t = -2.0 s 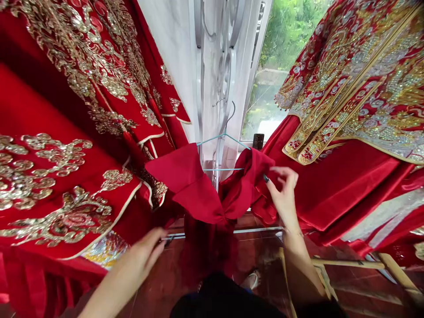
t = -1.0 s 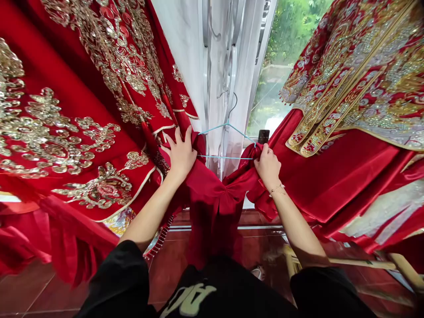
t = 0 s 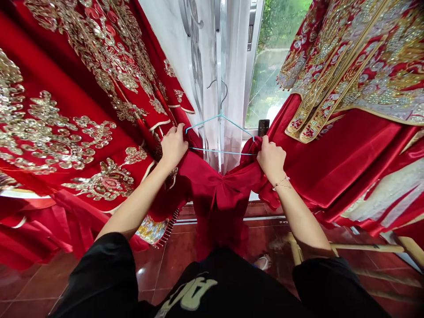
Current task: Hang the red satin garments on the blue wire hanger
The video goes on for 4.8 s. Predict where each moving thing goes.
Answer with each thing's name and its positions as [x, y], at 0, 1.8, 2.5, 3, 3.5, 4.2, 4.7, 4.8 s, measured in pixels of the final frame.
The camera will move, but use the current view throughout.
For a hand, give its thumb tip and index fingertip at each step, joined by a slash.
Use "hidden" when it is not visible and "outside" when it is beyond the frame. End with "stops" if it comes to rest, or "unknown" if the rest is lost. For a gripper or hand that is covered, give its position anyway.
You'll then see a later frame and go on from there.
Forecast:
red satin dress: [221, 194] [218, 189] [217, 194] [217, 194] [220, 193] [225, 231] [222, 238] [224, 238]
blue wire hanger: [221, 136] [217, 137] [217, 138] [217, 138] [215, 129] stops
left hand: [183, 141]/[184, 124] [158, 143]/[168, 145] [160, 145]/[170, 145] [161, 146]/[169, 146] [162, 161]/[164, 159] [192, 197]/[198, 205] [190, 206]/[197, 215] [190, 207]/[196, 217]
right hand: [264, 150]/[263, 143] [270, 141]/[261, 139] [266, 146]/[264, 143] [267, 142]/[264, 142] [278, 150]/[274, 150] [266, 196]/[262, 197] [247, 218]/[247, 213] [246, 220]/[248, 220]

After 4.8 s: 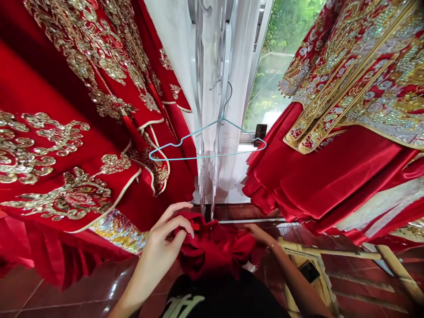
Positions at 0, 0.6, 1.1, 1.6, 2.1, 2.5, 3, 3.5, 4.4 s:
red satin dress: [215, 249] [214, 248] [213, 248] [210, 242] [213, 244] [212, 243] [211, 242] [214, 244] [217, 217]
left hand: [181, 227]/[189, 239] [179, 230]/[185, 239] [177, 233]/[184, 242] [166, 229]/[172, 234] [162, 250]/[167, 249] [174, 256]/[179, 250] unknown
right hand: [239, 229]/[241, 228] [247, 216]/[250, 216] [246, 220]/[248, 221] [253, 213]/[248, 209] [253, 221]/[239, 208] [252, 224]/[238, 210] [261, 222]/[248, 209] [269, 222]/[258, 208] [257, 150]/[253, 142]

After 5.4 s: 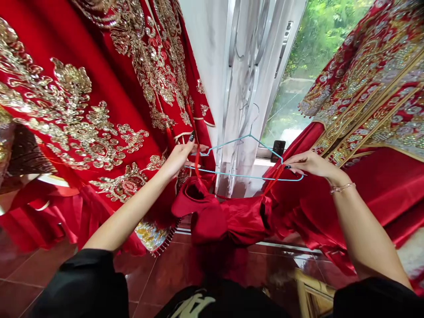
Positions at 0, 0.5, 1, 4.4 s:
red satin dress: [224, 223] [226, 219] [226, 223] [231, 211]
left hand: [195, 137]/[204, 150] [196, 166]/[197, 171] [193, 211]/[192, 212] [192, 154]/[183, 158]
right hand: [287, 166]/[283, 169] [281, 171]/[274, 163] [271, 219]/[266, 208] [294, 166]/[321, 149]

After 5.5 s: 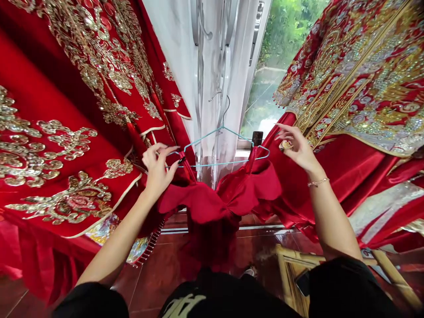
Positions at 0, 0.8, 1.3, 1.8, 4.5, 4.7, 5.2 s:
red satin dress: [217, 210] [205, 211] [206, 203] [216, 204] [212, 195] [210, 204] [213, 196]
left hand: [177, 161]/[177, 151] [161, 187]/[151, 189] [182, 114]/[179, 115] [200, 147]/[204, 135] [198, 186]/[208, 180] [235, 156]/[242, 144] [244, 154]/[241, 138]
right hand: [277, 148]/[275, 129] [259, 149]/[245, 144] [261, 153]/[245, 147] [269, 159]/[258, 151] unknown

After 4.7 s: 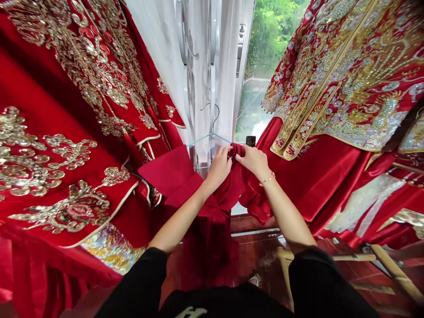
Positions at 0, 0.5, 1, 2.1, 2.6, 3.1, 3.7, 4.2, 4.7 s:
red satin dress: [207, 208] [210, 200] [210, 199] [209, 204] [208, 209] [209, 208] [210, 209] [210, 203] [210, 206]
left hand: [228, 159]/[234, 147] [236, 156]/[233, 142] [235, 158]/[243, 153] unknown
right hand: [238, 154]/[241, 155] [240, 142]/[242, 148] [235, 143]/[237, 148] unknown

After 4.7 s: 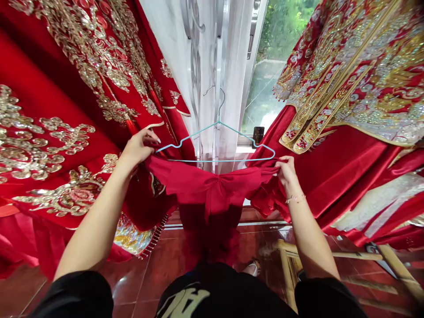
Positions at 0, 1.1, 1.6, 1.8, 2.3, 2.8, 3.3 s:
red satin dress: [213, 196] [221, 237] [226, 236] [229, 236] [229, 235] [227, 238] [215, 239]
right hand: [275, 164]/[283, 159] [256, 202]/[249, 186] [262, 201]/[256, 188] [265, 201]/[261, 189] [267, 202]/[264, 193] [243, 213]/[244, 202] [232, 221]/[229, 206]

